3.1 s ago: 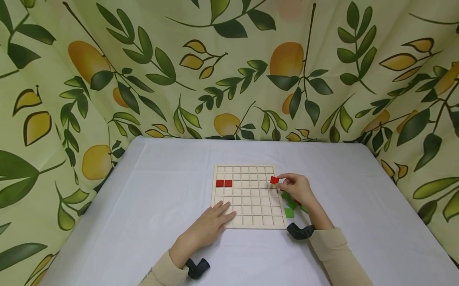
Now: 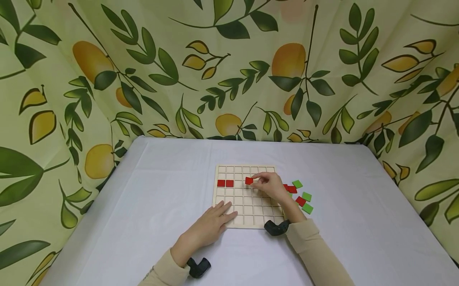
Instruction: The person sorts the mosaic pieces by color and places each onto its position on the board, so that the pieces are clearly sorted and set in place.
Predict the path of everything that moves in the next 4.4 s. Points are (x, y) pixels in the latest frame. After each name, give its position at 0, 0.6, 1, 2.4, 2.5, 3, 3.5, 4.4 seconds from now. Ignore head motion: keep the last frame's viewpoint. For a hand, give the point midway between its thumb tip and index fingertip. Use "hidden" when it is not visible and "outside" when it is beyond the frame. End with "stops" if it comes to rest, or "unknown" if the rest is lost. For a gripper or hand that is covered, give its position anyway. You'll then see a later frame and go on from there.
red square mosaic tile: (249, 181) (245, 181) (243, 181) (238, 182) stops
right hand: (253, 183) (249, 183) (247, 183) (242, 184) (242, 184) (242, 185) (242, 185) (248, 187)

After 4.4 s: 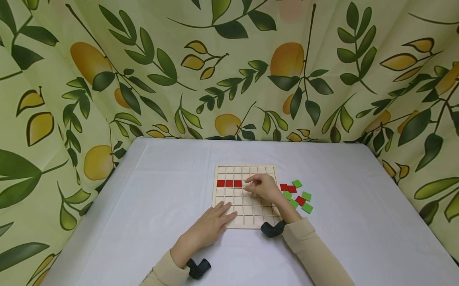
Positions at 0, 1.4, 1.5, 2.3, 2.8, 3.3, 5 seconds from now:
right hand: (248, 187) (270, 191) (273, 191) (287, 191) (293, 191) stops

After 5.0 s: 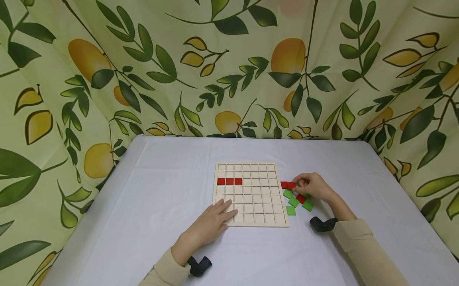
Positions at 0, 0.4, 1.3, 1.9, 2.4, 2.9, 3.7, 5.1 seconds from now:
red square mosaic tile: (291, 185) (288, 184) (281, 183) (275, 182) (271, 181) (267, 180) (261, 179) (250, 180)
right hand: (297, 188) (294, 187) (286, 186) (280, 185) (276, 184) (271, 183) (265, 183) (253, 183)

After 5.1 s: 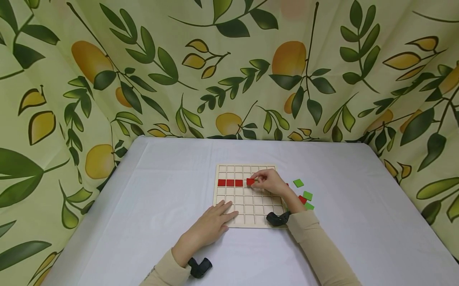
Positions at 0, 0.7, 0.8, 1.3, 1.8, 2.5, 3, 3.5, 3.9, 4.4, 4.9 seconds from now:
right hand: (254, 185) (251, 184) (251, 184) (251, 185) (251, 185) (257, 182) (266, 182) (273, 183) (278, 184) (284, 185) (289, 187)

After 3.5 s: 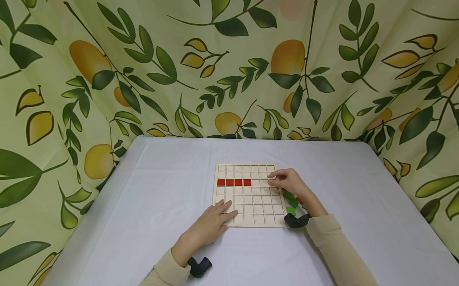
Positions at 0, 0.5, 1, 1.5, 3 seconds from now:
right hand: (272, 182) (278, 183) (284, 184) (288, 186) (291, 187)

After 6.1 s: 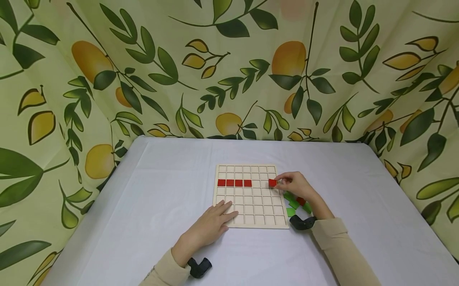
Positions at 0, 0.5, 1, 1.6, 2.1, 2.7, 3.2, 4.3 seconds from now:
red square mosaic tile: (273, 183) (269, 183) (265, 184) (261, 182) (258, 182) stops
right hand: (278, 185) (275, 185) (271, 185) (267, 185) (263, 184) stops

